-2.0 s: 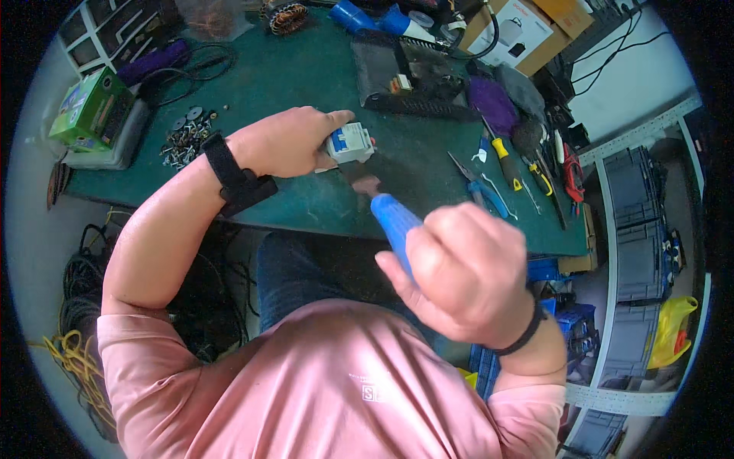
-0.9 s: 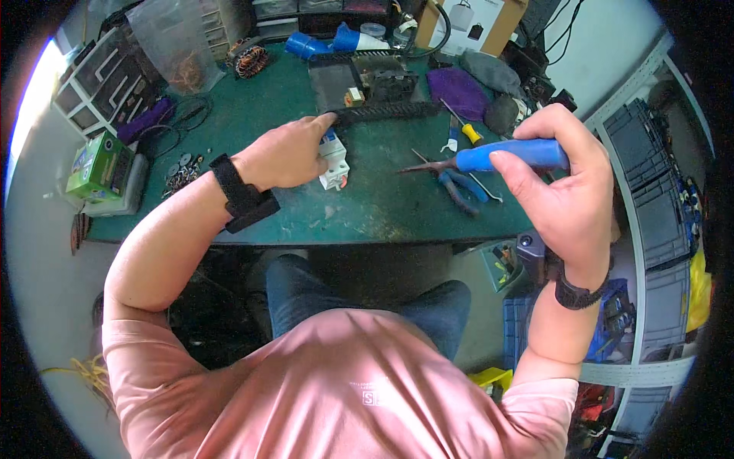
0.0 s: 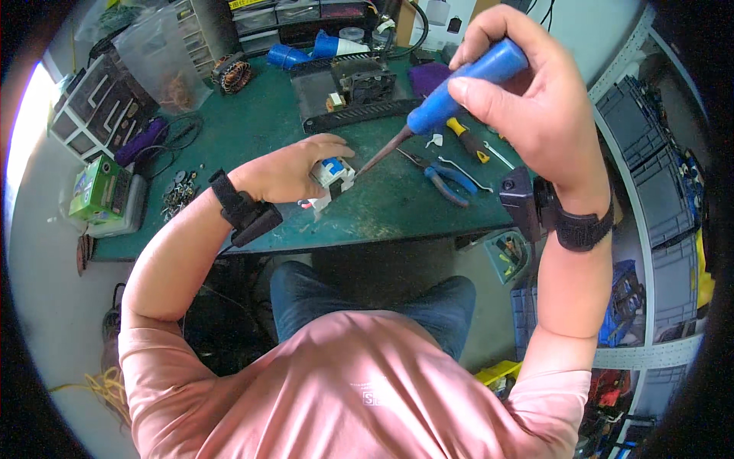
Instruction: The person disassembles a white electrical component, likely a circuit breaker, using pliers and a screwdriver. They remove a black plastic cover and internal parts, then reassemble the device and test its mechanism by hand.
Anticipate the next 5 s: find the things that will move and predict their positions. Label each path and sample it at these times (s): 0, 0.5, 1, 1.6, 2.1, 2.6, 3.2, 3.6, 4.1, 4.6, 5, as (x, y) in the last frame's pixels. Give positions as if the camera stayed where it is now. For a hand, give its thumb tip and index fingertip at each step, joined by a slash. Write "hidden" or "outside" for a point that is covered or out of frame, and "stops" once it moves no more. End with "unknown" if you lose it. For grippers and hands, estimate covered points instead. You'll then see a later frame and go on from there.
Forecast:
flat metal file with blue handle: (427, 116) (370, 114) (312, 131) (316, 105) (296, 109) (312, 142) (369, 209) (359, 162) (386, 198) (402, 221) (515, 150)
left hand: (322, 201)/(350, 155) (327, 203)/(331, 144) (326, 199)/(330, 145) (323, 197)/(332, 145) (327, 189)/(334, 157) (327, 191)/(329, 154) (328, 192)/(331, 151) (334, 181)/(329, 155) (340, 177)/(343, 157) (337, 173)/(345, 157) (333, 174)/(335, 156)
right hand: (451, 81)/(468, 57) (387, 85)/(406, 60) (335, 106)/(354, 72) (327, 71)/(341, 45) (289, 66)/(297, 53) (320, 116)/(325, 91) (387, 231)/(400, 219) (379, 159)/(376, 134) (387, 216)/(386, 210) (445, 252)/(430, 219) (541, 175)/(536, 146)

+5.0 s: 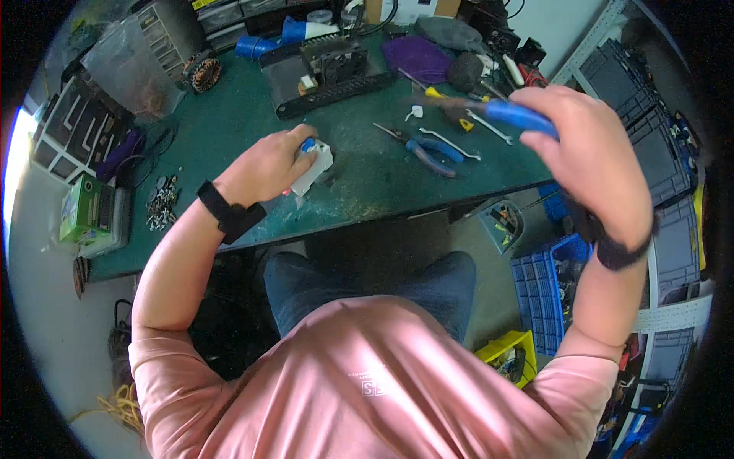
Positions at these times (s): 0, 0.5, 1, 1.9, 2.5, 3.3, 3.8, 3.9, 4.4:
white circuit breaker with blue switch and black bracket: (313, 164) (284, 144) (266, 160) (260, 203) (277, 217) (294, 225) (290, 212) (288, 209) (298, 213)
flat metal file with blue handle: (495, 110) (482, 82) (445, 87) stops
left hand: (309, 159)/(310, 140) (267, 141)/(271, 120) (247, 176)/(233, 136) (233, 188)/(260, 155) (249, 193)/(288, 175) (247, 189)/(290, 178) (220, 195)/(276, 176) (230, 220)/(269, 177) (300, 268)/(270, 178)
right hand: (527, 134)/(518, 104) (486, 95)/(490, 78) (393, 113)/(399, 84) (267, 233)/(264, 162) (307, 219)/(283, 188) (314, 224)/(296, 201) (325, 222)/(303, 208) (328, 225)/(308, 210) (332, 237)/(324, 224)

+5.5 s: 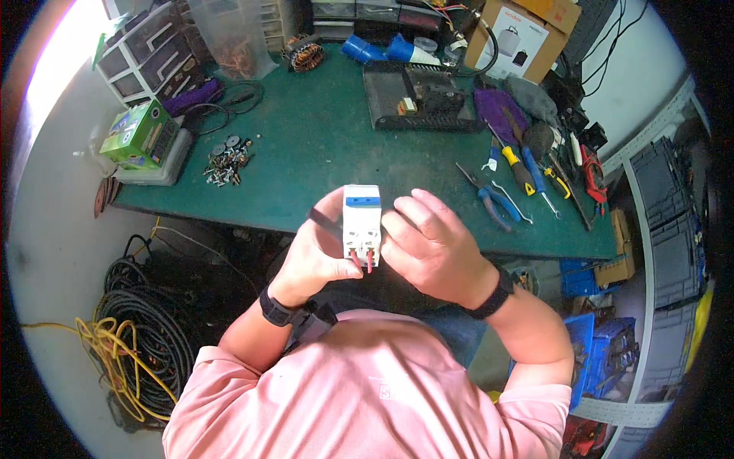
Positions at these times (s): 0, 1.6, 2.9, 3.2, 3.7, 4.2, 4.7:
white circuit breaker with blue switch and black bracket: (361, 224) (398, 185) (408, 185) (402, 184) (397, 190) (389, 187) (385, 184)
left hand: (363, 274)/(354, 187) (376, 234)/(367, 182) (332, 196)/(315, 173) (325, 190)/(312, 175) (326, 193)/(315, 178) unknown
right hand: (392, 258)/(385, 240) (437, 190)/(406, 178) (436, 187)/(407, 184) (434, 186)/(404, 183) (432, 186)/(400, 177) (415, 187)/(399, 190) (391, 201)/(408, 185)

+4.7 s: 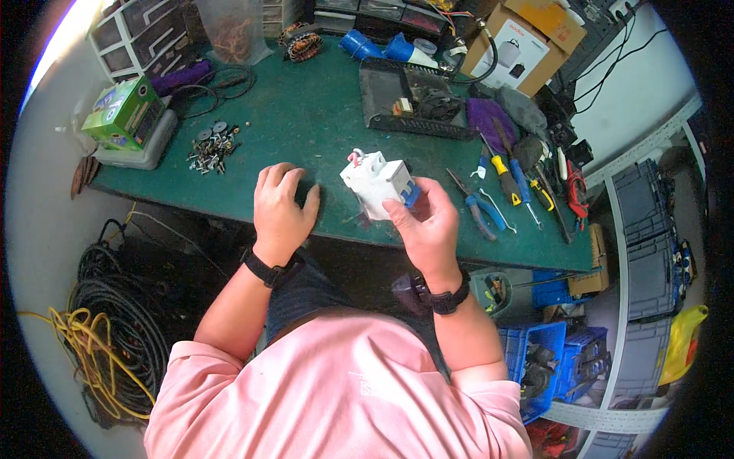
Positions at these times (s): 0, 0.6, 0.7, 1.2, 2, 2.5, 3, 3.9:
white circuit breaker with blue switch and black bracket: (378, 185) (361, 194) (361, 189) stops
blue-handled needle-nose pliers: (473, 202) (473, 202) (473, 202) (473, 202) (471, 197) (513, 169) (517, 176) (517, 176)
left hand: (310, 188)/(302, 173) (342, 215)/(355, 169) (340, 204)/(353, 165) (341, 201)/(339, 162) (290, 171)/(284, 157) (295, 171)/(289, 162) (252, 305)/(251, 299) (275, 367)/(273, 368)
right hand: (383, 203)/(400, 187) (360, 209)/(372, 177) (358, 204)/(371, 167) (504, 224)/(509, 212) (477, 219)/(492, 205) (513, 182)/(530, 172) (464, 327)/(467, 318) (433, 300)/(434, 284)

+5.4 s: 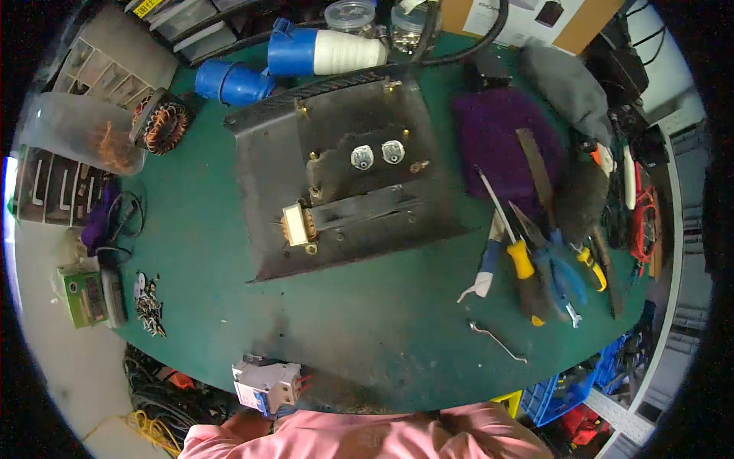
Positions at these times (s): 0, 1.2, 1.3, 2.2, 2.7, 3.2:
left hand: (294, 384)/(290, 387) (297, 368)/(290, 372) (298, 363)/(291, 366) (281, 326)/(276, 314) (256, 416)/(243, 403) (274, 373)/(241, 336)
right hand: (390, 356)/(393, 346) (380, 349)/(383, 338) (385, 346)/(386, 334) (422, 422)/(441, 401) (531, 291)/(550, 269) (550, 279)/(558, 262)

